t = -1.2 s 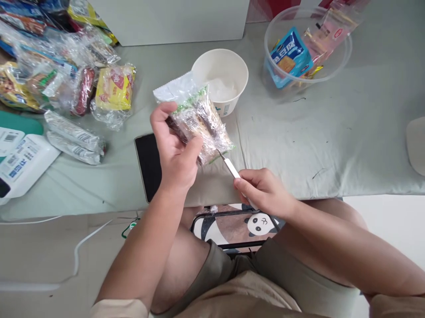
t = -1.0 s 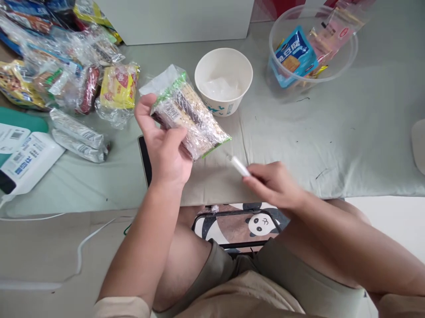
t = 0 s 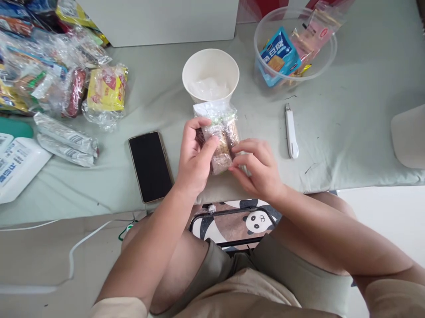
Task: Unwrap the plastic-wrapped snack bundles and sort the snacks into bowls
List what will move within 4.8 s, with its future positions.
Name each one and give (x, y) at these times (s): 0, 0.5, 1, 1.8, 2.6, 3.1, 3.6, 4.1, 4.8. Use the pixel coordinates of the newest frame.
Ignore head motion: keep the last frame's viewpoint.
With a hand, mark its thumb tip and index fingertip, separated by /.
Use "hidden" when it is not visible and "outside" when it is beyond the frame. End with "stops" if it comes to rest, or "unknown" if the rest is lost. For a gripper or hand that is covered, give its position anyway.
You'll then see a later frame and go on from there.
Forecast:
bundle of green, white and brown snack bars: (218, 139) (204, 141) (233, 165) (231, 149) (241, 157) (236, 160) (235, 159) (230, 154) (225, 159)
clear plastic wrap sheet: (219, 141) (206, 169) (225, 174) (232, 151) (238, 146) (235, 161) (250, 178) (253, 154) (238, 154)
left hand: (219, 136)/(208, 125) (196, 128)/(180, 108) (233, 170)/(231, 128) (238, 151)/(216, 121) (230, 136)/(219, 134) (220, 124)/(215, 137) (231, 145)/(226, 141) (226, 161)/(225, 141) (226, 142)/(218, 152)
right hand: (232, 165)/(230, 169) (239, 186)/(232, 191) (259, 132)/(258, 142) (241, 141)/(243, 133) (245, 146)/(249, 147) (244, 142)/(251, 139) (263, 137)/(268, 138) (287, 148)/(286, 123) (235, 154)/(234, 157)

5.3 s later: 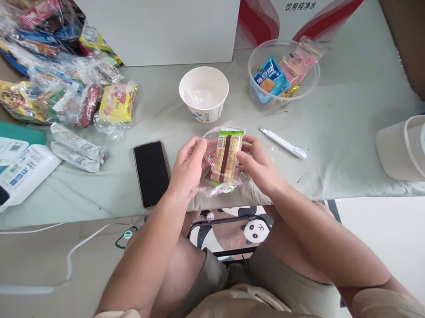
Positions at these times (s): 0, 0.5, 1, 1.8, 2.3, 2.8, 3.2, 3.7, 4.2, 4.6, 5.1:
bundle of green, white and brown snack bars: (226, 156) (243, 151) (332, 119) (273, 68) (273, 75) (277, 71) stops
clear plastic wrap sheet: (224, 172) (212, 158) (219, 152) (212, 160) (211, 163) (206, 173) (224, 184) (220, 190) (218, 197) (214, 192) (220, 192)
left hand: (210, 134)/(205, 150) (183, 124)/(183, 138) (166, 132)/(167, 148) (173, 132)/(173, 147) (171, 131)/(173, 148) (170, 125)/(174, 149) (205, 143)/(198, 164) (193, 154)/(189, 177) (189, 167)/(186, 185) (183, 168)/(180, 186) (194, 168)/(189, 185)
right hand: (233, 149)/(238, 139) (243, 147)/(252, 133) (337, 117)/(350, 100) (270, 64)/(286, 22) (260, 87)/(265, 57) (223, 278)/(218, 286) outside/(230, 306) outside/(233, 313) (233, 314)/(233, 304) (229, 311)/(226, 297) unknown

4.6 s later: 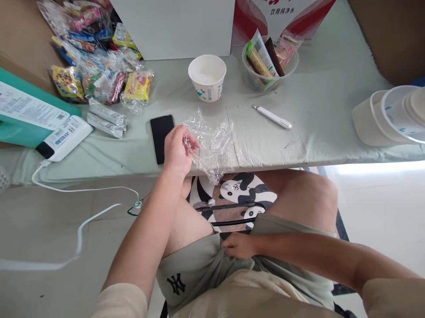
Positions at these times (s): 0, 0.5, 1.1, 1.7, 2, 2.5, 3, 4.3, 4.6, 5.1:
clear plastic wrap sheet: (212, 145) (216, 146) (214, 144) (224, 119) (219, 109) (226, 113) (222, 114) (207, 140) (205, 151) (204, 137)
left hand: (188, 123)/(186, 137) (196, 123)/(192, 137) (197, 96)/(197, 111) (199, 96)/(200, 111) (177, 84)/(179, 106) (186, 87)/(190, 99) (196, 104)/(195, 108) (177, 108)/(189, 117) (183, 108)/(191, 118) (180, 103)/(190, 113)

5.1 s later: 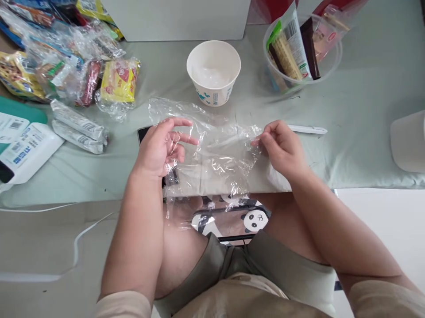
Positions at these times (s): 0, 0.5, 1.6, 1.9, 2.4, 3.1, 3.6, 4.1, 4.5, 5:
clear plastic wrap sheet: (209, 159) (212, 140) (192, 141) (203, 143) (209, 153) (229, 138) (224, 137) (223, 129) (229, 140) (228, 158)
left hand: (178, 115)/(191, 126) (143, 108)/(162, 105) (105, 110)/(118, 99) (128, 101)/(146, 100) (150, 102)/(175, 121) (192, 150)/(191, 148) (168, 137)/(144, 115) unknown
right hand: (257, 133)/(261, 138) (259, 146)/(244, 140) (243, 170)/(240, 143) (262, 166)/(257, 135) (265, 129)/(272, 107) (298, 115)/(300, 118) (286, 130)/(295, 110) (284, 137)/(289, 144) (276, 129)/(284, 118) (230, 156)/(225, 135)

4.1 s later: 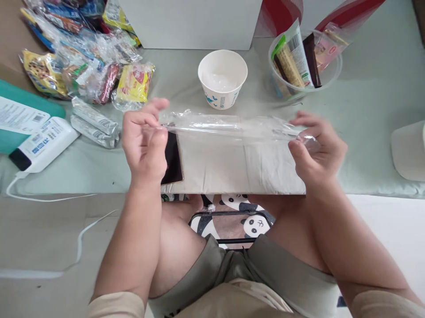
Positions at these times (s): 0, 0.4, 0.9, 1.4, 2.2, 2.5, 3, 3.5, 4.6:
clear plastic wrap sheet: (229, 129) (234, 139) (233, 156) (247, 128) (239, 126) (237, 125) (237, 153) (238, 145) (235, 151)
right hand: (287, 138)/(292, 145) (279, 131)/(287, 121) (234, 155)/(231, 134) (259, 118)/(264, 132) (267, 131)/(270, 116) (253, 161)/(252, 140) (251, 157)/(258, 162) (242, 147)/(248, 149) (249, 152)/(248, 135)

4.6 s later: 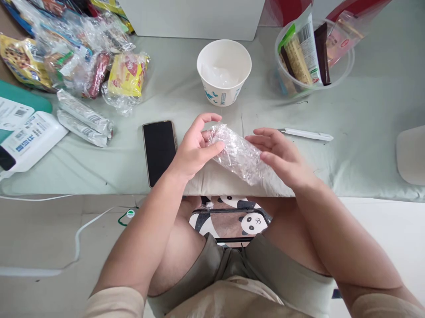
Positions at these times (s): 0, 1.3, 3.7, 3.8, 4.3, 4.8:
clear plastic wrap sheet: (236, 154) (244, 145) hidden hidden (221, 76) (221, 76)
plastic-wrapped yellow snack bundle: (127, 75) (127, 75) (115, 70) (99, 63) (237, 143) (252, 148)
left hand: (229, 146)/(222, 121) (243, 154)/(240, 138) (86, 98)/(83, 106) (79, 98)/(80, 107) (233, 172)/(242, 130) (256, 157)/(254, 137)
right hand: (251, 156)/(250, 137) (244, 146)/(251, 143) (137, 79)/(138, 48) (134, 74)/(138, 43) (254, 139)/(259, 122) (257, 144)/(247, 141)

